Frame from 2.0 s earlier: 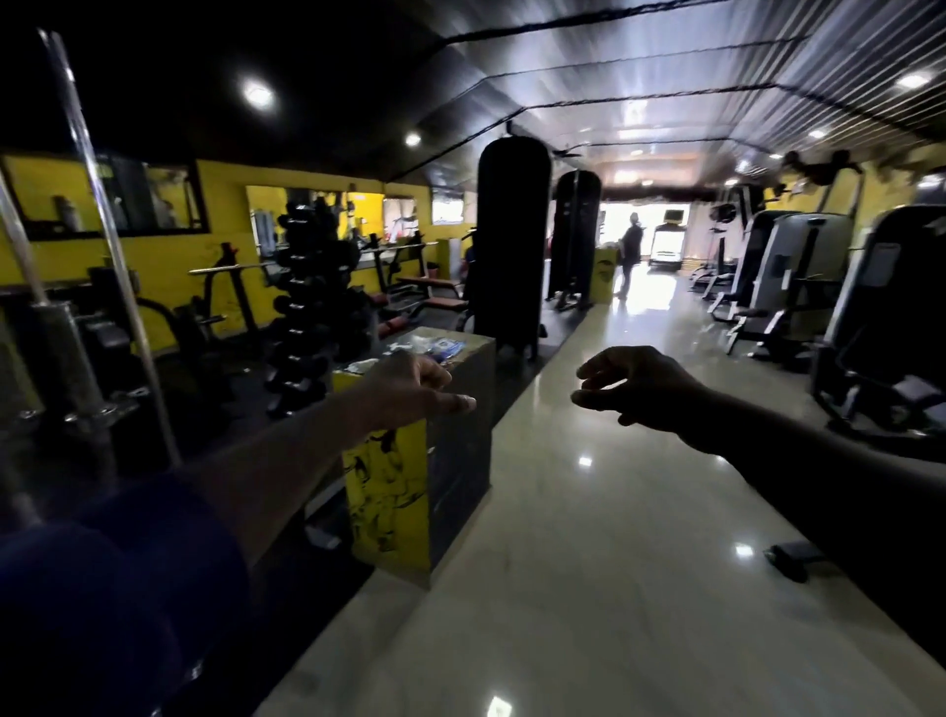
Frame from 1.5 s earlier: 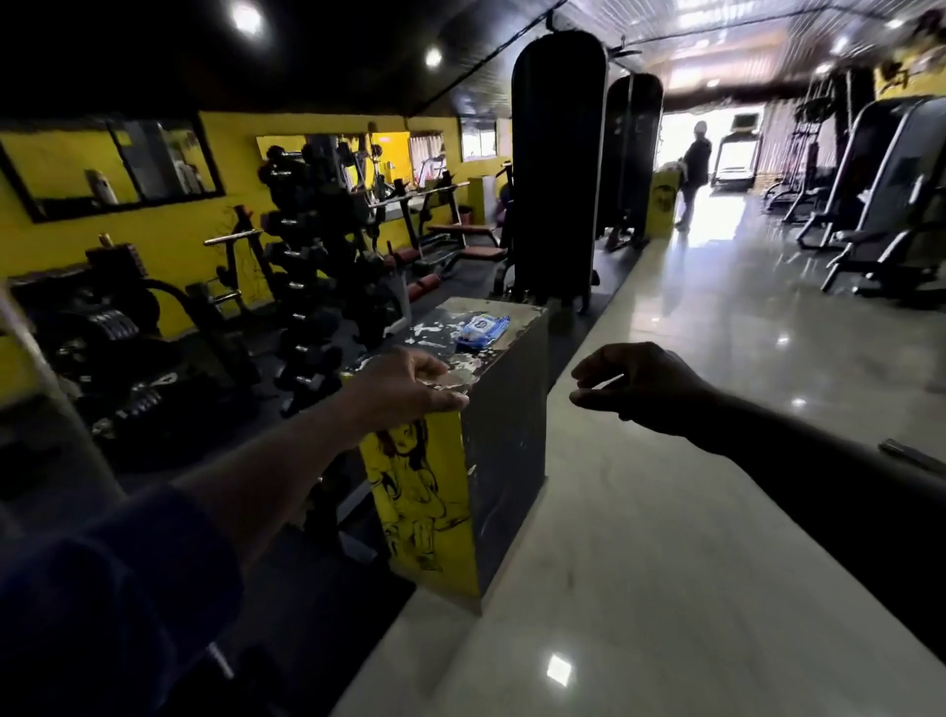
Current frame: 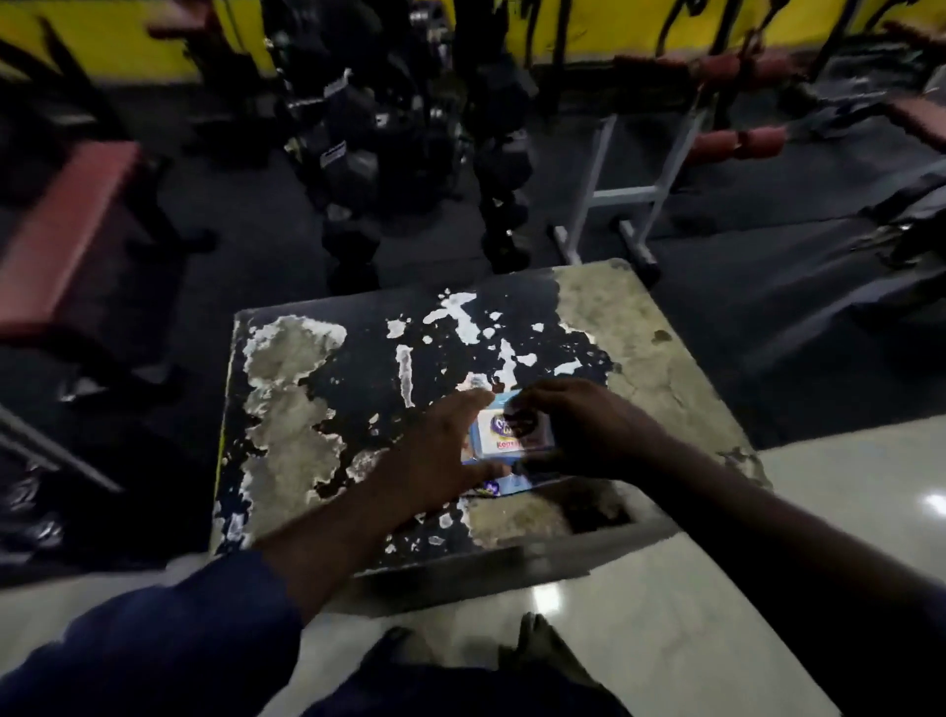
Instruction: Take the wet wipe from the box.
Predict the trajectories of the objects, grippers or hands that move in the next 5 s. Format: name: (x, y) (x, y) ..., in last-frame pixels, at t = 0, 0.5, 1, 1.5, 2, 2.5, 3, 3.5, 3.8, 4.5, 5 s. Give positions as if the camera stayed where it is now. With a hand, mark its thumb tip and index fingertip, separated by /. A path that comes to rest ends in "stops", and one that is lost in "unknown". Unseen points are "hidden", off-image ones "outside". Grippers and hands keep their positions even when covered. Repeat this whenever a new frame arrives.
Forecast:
blue wet wipes pack with flip lid: (511, 441) (501, 445) (521, 449) (512, 450) (511, 451) (502, 443) (490, 421) (483, 419) (486, 414) (492, 401) (498, 401)
white wet wipe: hidden hidden hidden hidden hidden hidden hidden hidden hidden (531, 355) (601, 387)
left hand: (506, 474)/(486, 397) (510, 480)/(485, 396) (511, 482)/(477, 362) (505, 483)/(488, 384) (507, 482)/(492, 386) (486, 410)/(491, 363) (476, 405)/(488, 342) (474, 401)/(480, 343) (479, 398)/(479, 338) (466, 392)/(477, 333) (495, 384)/(467, 340)
right hand: (524, 463)/(515, 412) (514, 463)/(527, 427) (524, 365)/(513, 346) (513, 453)/(502, 426) (523, 438)/(519, 431) (542, 465)/(527, 415) (516, 402)/(516, 394) (504, 391)/(511, 379) (520, 406)/(521, 384) (552, 347)/(546, 349) (601, 340)/(577, 364)

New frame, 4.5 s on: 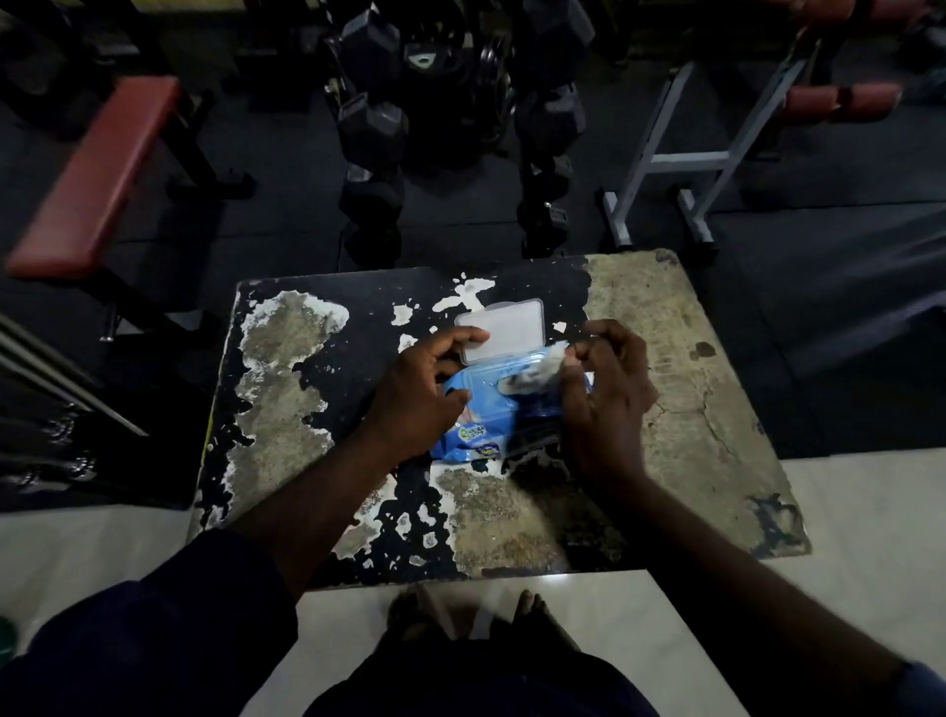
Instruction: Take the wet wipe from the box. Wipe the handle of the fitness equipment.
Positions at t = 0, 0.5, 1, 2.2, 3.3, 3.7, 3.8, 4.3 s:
blue wet wipes pack with flip lid: (498, 407) (512, 407) (520, 405) (504, 403) hidden hidden hidden hidden
white wet wipe: (542, 368) (620, 415) (511, 464) (588, 453) outside hidden hidden hidden
left hand: (467, 400)/(483, 337) (501, 392)/(474, 341) (490, 390)/(494, 358) (524, 461)/(529, 392) outside unknown
right hand: (568, 362)/(561, 362) (627, 359)/(595, 386) (521, 441)/(519, 445) (626, 401)/(601, 417) unknown

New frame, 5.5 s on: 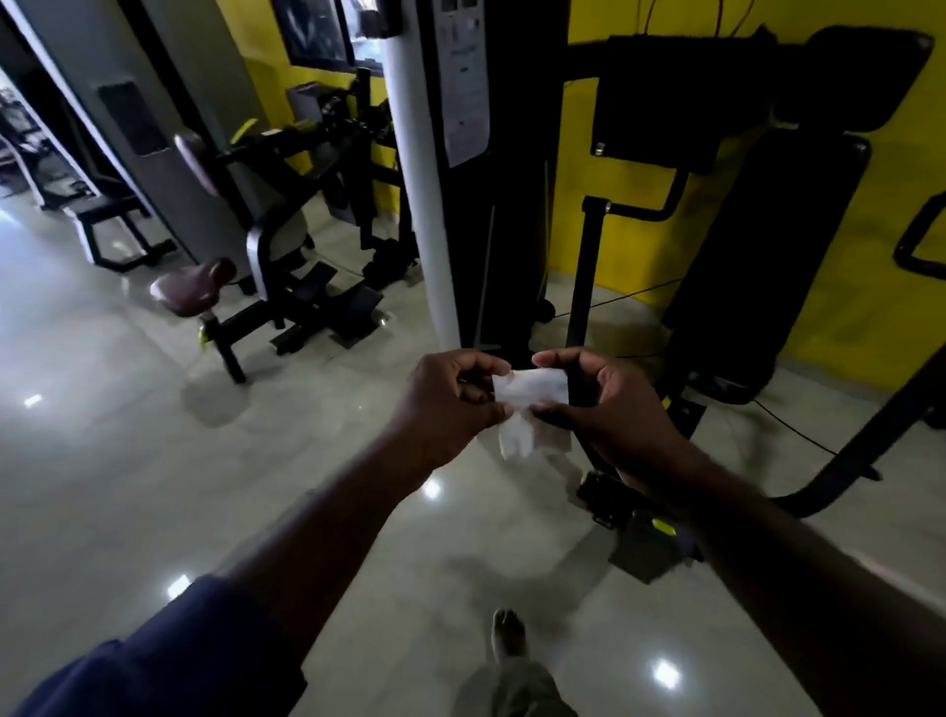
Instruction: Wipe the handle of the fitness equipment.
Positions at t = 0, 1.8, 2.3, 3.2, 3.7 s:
left hand: (506, 407)/(506, 372) (577, 156)/(578, 154) (575, 155)/(578, 160) (576, 133)/(583, 150) (600, 149)/(601, 149)

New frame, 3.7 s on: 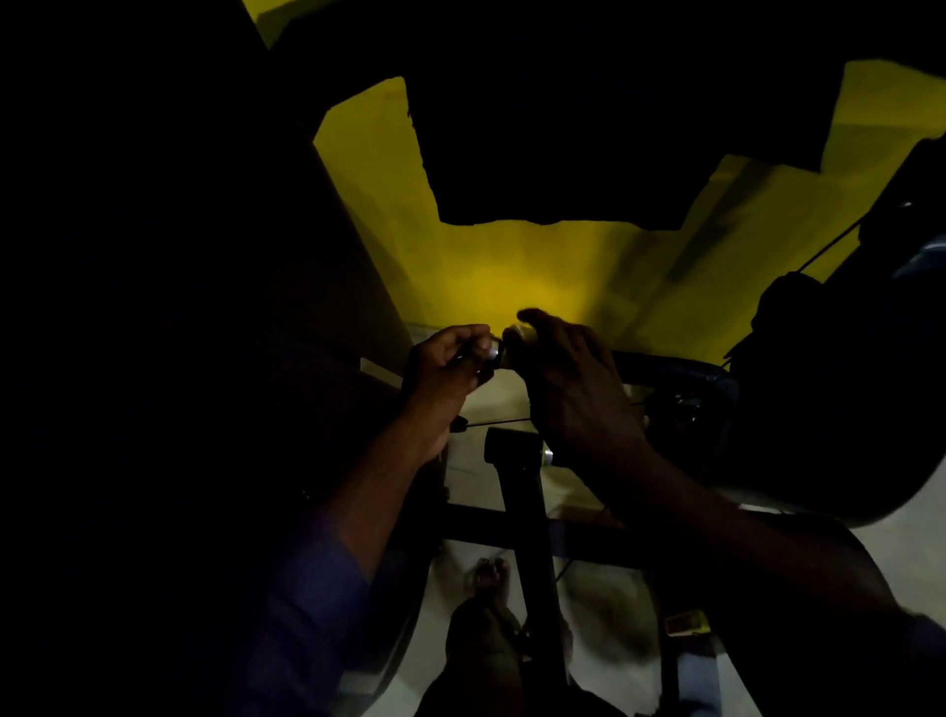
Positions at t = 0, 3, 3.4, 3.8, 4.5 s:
white wet wipe: hidden hidden (648, 349) (701, 369) (732, 398)
left hand: (486, 344)/(487, 332) (490, 348)/(467, 298) (567, 342)/(530, 356) (636, 367)/(591, 354) (628, 370)/(583, 353)
right hand: (532, 367)/(516, 341) (513, 345)/(528, 329) (649, 394)/(636, 357) (710, 409)/(715, 367) (716, 427)/(739, 405)

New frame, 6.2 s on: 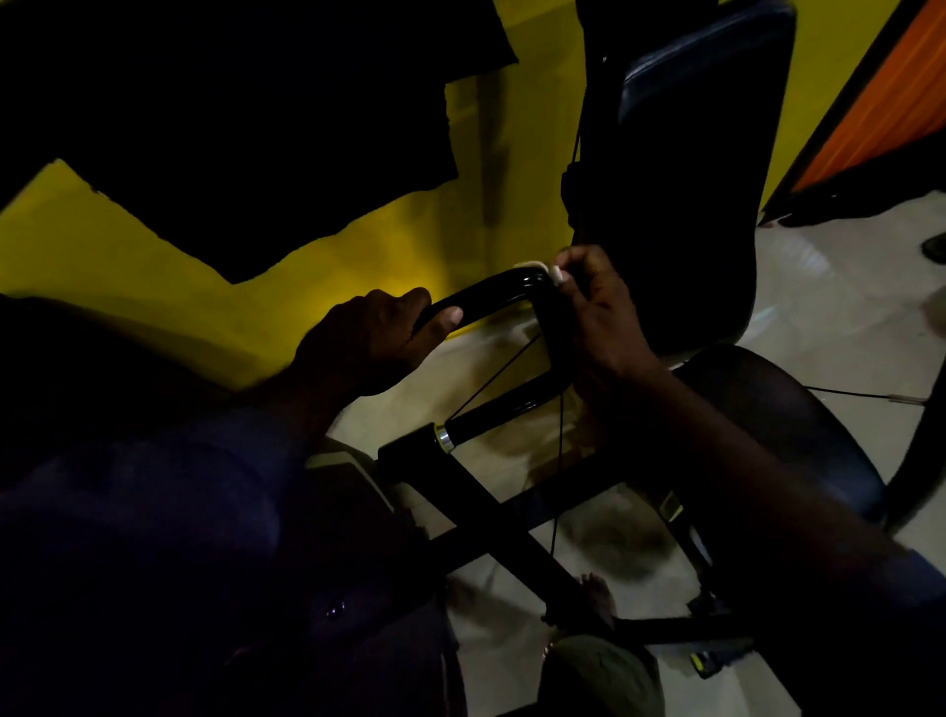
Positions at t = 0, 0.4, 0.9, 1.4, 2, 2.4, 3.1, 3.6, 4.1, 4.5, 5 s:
white wet wipe: (548, 272) (573, 303) (583, 363) (539, 388) (513, 387) (497, 387) (518, 382) (535, 379) (536, 419) (488, 418) (508, 401)
right hand: (553, 272)/(549, 271) (564, 306)/(546, 316) (581, 365)/(566, 362) (539, 410)/(536, 389) (488, 434)/(480, 409) (484, 441)/(479, 414) (556, 382)/(536, 354) (539, 416)/(517, 397) (518, 410)/(516, 384) (475, 444)/(463, 415) (515, 416)/(505, 384)

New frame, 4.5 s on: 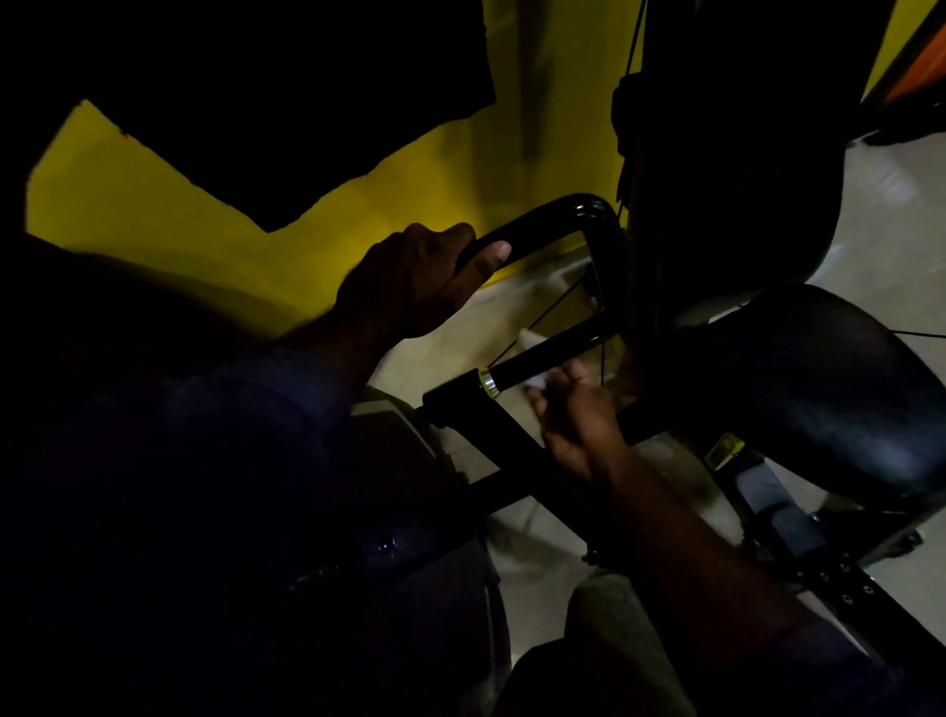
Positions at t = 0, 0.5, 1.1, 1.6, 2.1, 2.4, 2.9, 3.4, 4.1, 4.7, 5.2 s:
white wet wipe: (534, 364) (555, 345) (623, 328) (595, 283) (587, 295) (606, 196) hidden hidden hidden hidden hidden
right hand: (521, 391)/(507, 361) (562, 361)/(553, 328) (624, 312)/(609, 316) (601, 234)/(577, 245) (621, 273)/(593, 283) (604, 203)/(599, 214) (614, 222)/(613, 248) (608, 293)/(584, 274) (529, 371)/(510, 351) (597, 331)/(583, 301) (600, 325)/(583, 308)

